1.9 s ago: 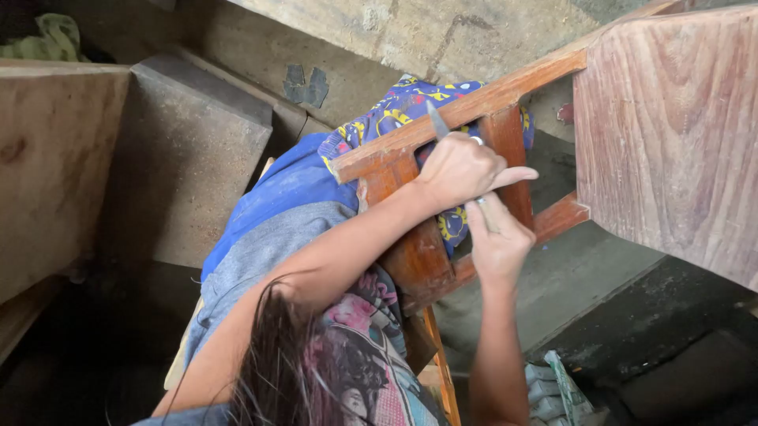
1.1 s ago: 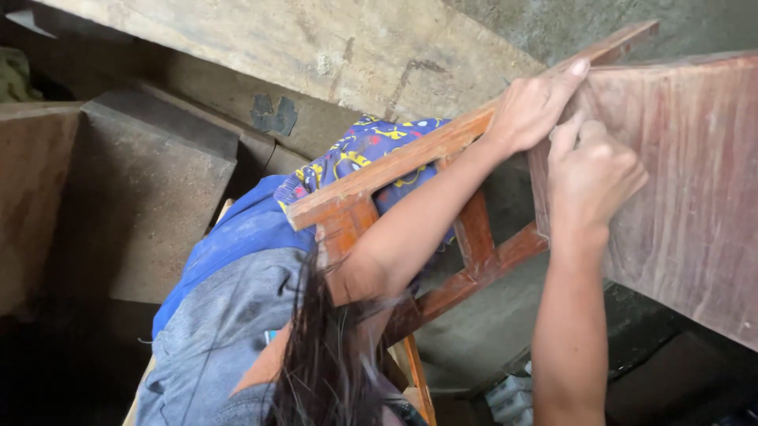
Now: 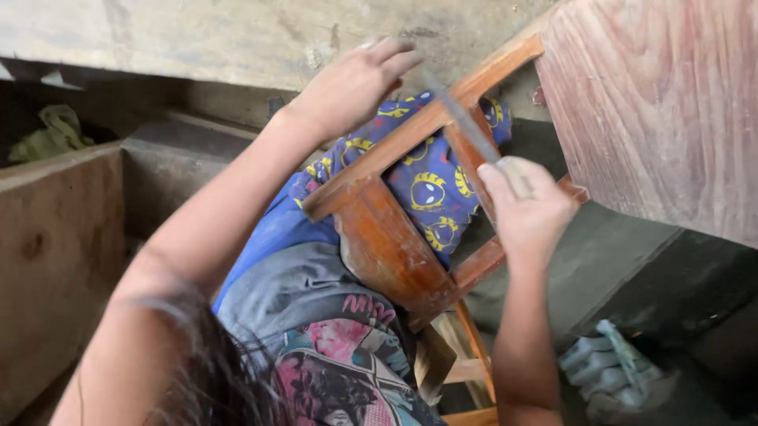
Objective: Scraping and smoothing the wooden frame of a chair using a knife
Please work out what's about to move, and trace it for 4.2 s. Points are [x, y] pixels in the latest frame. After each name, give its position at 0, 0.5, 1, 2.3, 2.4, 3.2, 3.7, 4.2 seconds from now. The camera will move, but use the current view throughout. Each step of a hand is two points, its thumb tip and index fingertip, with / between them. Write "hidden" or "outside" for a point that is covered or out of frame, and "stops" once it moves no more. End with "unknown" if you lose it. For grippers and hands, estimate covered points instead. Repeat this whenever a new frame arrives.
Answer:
knife with pale handle: [477, 138] [535, 114] [399, 172] [381, 173] [363, 189] [447, 128] [374, 193] [369, 197]
left hand: [394, 86]/[417, 53] [495, 60]/[491, 56] [361, 121]/[375, 113] [363, 131]/[370, 127] [337, 144]/[350, 143] [434, 80]/[434, 70] [362, 157]/[366, 151] [332, 149]/[324, 150]
right hand: [488, 171]/[505, 163] [537, 139]/[557, 138] [407, 205]/[425, 205] [393, 209]/[401, 221] [378, 214]/[383, 231] [453, 155]/[459, 173] [382, 219]/[392, 233] [387, 225]/[396, 232]

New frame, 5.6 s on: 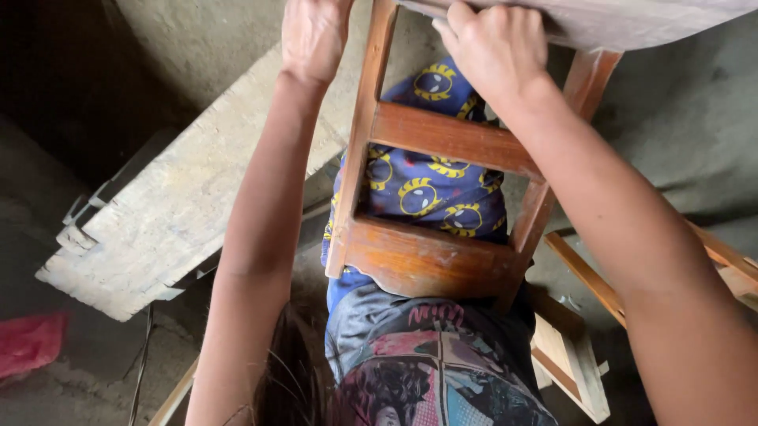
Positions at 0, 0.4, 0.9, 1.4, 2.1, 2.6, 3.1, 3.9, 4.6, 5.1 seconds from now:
knife with pale handle: [419, 9] [388, 89] [363, 246] [385, 58] [393, 62] [384, 116] [396, 30] [364, 167] [391, 43] outside
left hand: outside [336, 80]/[331, 84] [316, 247]/[316, 248] [318, 48]/[312, 50] [327, 40]/[330, 42] [323, 133]/[331, 135] [342, 7]/[342, 1] [306, 171]/[314, 170] [341, 41]/[347, 17] [359, 1]/outside
right hand: [450, 14]/[464, 17] [420, 90]/[448, 96] [398, 245]/[408, 248] [407, 58]/[438, 50] [448, 62]/[445, 72] [438, 84]/[433, 93] [430, 44]/[419, 27] [403, 168]/[393, 157] [435, 43]/[439, 40] outside

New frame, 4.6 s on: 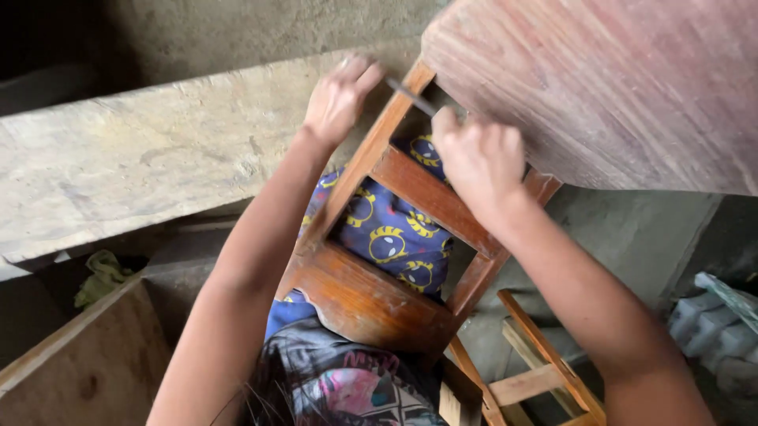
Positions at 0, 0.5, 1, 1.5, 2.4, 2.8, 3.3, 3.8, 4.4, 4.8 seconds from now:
knife with pale handle: [417, 101] [449, 68] [435, 102] [448, 91] [443, 74] [421, 129] [339, 260] [418, 98] [392, 158] [350, 247]
left hand: [369, 83]/[384, 66] [389, 58]/[401, 47] [378, 85]/[393, 69] [390, 79]/[397, 68] [386, 58]/[394, 47] [371, 94]/[374, 89] [289, 238]/[297, 231] [367, 61]/[364, 61] [341, 120]/[350, 118] [302, 229]/[311, 225]
right hand: [457, 115]/[459, 113] [478, 77]/[497, 75] [468, 116]/[486, 129] [473, 103]/[501, 105] [472, 95]/[497, 103] [454, 152]/[467, 171] [362, 278]/[382, 284] [448, 129]/[448, 103] [422, 185]/[421, 173] [382, 272]/[374, 255]

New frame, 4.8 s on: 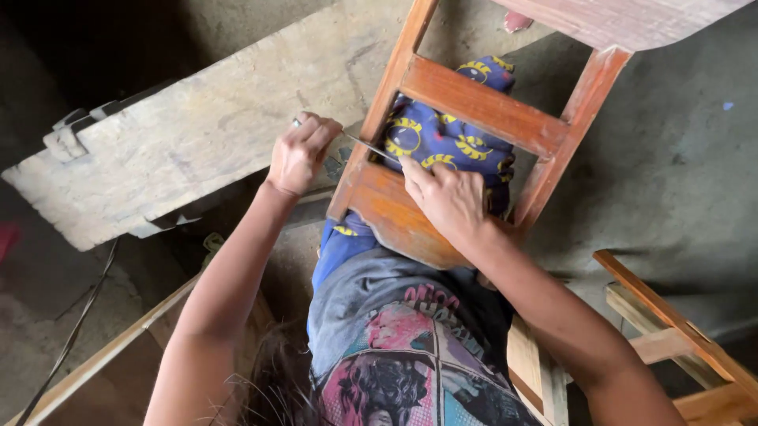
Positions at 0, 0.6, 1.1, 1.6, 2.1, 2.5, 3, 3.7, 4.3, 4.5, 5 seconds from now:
knife with pale handle: [379, 151] [414, 115] [428, 125] [425, 119] [378, 92] [399, 98] [377, 152] [396, 111] [382, 132] [387, 92] [379, 154]
wooden chair: [483, 106] [448, 100] [451, 104] [459, 112] [437, 97] stops
left hand: [335, 131]/[343, 132] [339, 182]/[309, 196] [352, 205]/[316, 215] [341, 198]/[320, 196] [440, 109]/[425, 105] [475, 123]/[456, 121] [443, 152]/[430, 153] [465, 129]/[452, 125] [452, 133]/[440, 119] [461, 104]/[440, 97] [438, 157]/[427, 143]
right hand: [411, 176]/[403, 160] [434, 158]/[431, 151] [451, 166]/[447, 162] [447, 161]/[446, 165] [429, 130]/[435, 143] [420, 149]/[428, 158] [423, 155]/[432, 160] [425, 172]/[435, 173] [439, 150]/[448, 148] stops

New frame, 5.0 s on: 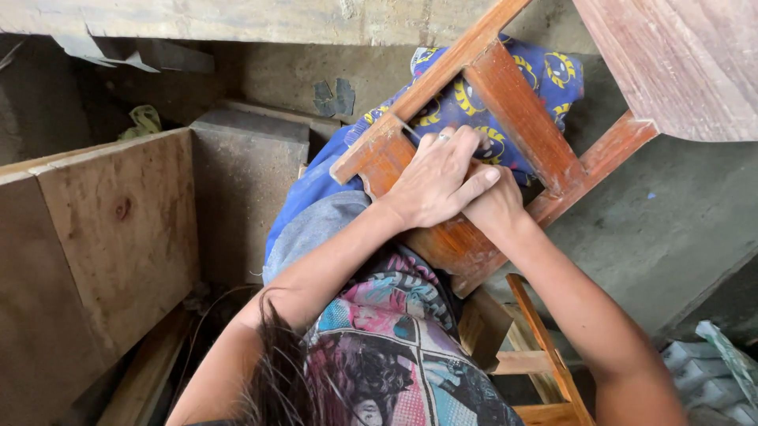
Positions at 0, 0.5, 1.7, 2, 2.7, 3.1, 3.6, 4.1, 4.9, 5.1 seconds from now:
knife with pale handle: [413, 135] [446, 100] [484, 55] [457, 84] [473, 78] [477, 45] [411, 118] [507, 74] [483, 50] [475, 59]
left hand: [492, 174]/[480, 152] [535, 152]/[525, 117] [568, 103]/[555, 61] [536, 137]/[526, 92] [559, 128]/[551, 76] [558, 89]/[550, 44] [478, 162]/[474, 111] [475, 28]/outside [571, 103]/[544, 83] [565, 109]/[541, 86]
right hand: [466, 157]/[473, 159] [480, 192]/[485, 193] [482, 204]/[486, 204] [481, 206]/[484, 206] [484, 206]/[487, 207] [462, 190]/[467, 192] [447, 184]/[452, 186] [525, 106]/[526, 82] [517, 100]/[527, 106] [515, 102]/[526, 110]

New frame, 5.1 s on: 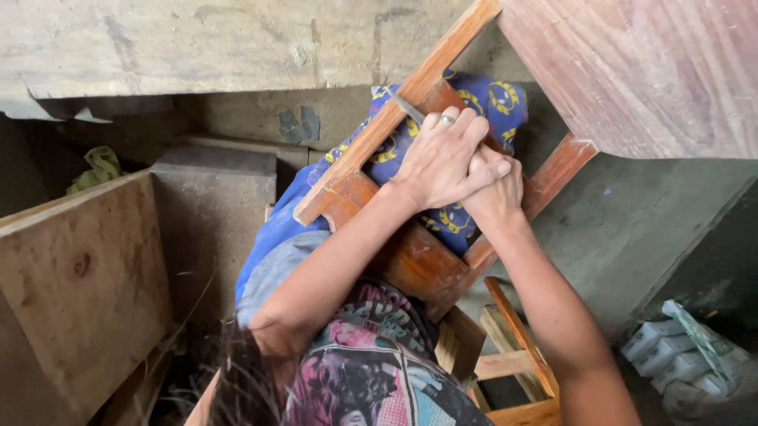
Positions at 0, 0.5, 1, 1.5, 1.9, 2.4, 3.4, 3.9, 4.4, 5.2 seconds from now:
knife with pale handle: [415, 114] [435, 93] [412, 117] [460, 74] [410, 109] [486, 29] [431, 79] [447, 62] [397, 123] [455, 68]
left hand: [498, 170]/[476, 144] [516, 161]/[495, 133] [498, 170]/[479, 148] [532, 136]/[519, 110] [495, 162]/[471, 145] [555, 81]/[540, 61] [519, 130]/[497, 106] [504, 118]/[498, 96] [480, 167]/[464, 136] [516, 116]/[511, 98]
right hand: [457, 151]/[469, 156] [471, 152]/[480, 160] [468, 157]/[476, 165] [475, 145]/[480, 151] [459, 160]/[463, 165] [492, 106]/[492, 114] [472, 128]/[480, 135] [466, 127]/[480, 133] [449, 165]/[451, 164] [489, 126]/[501, 137]

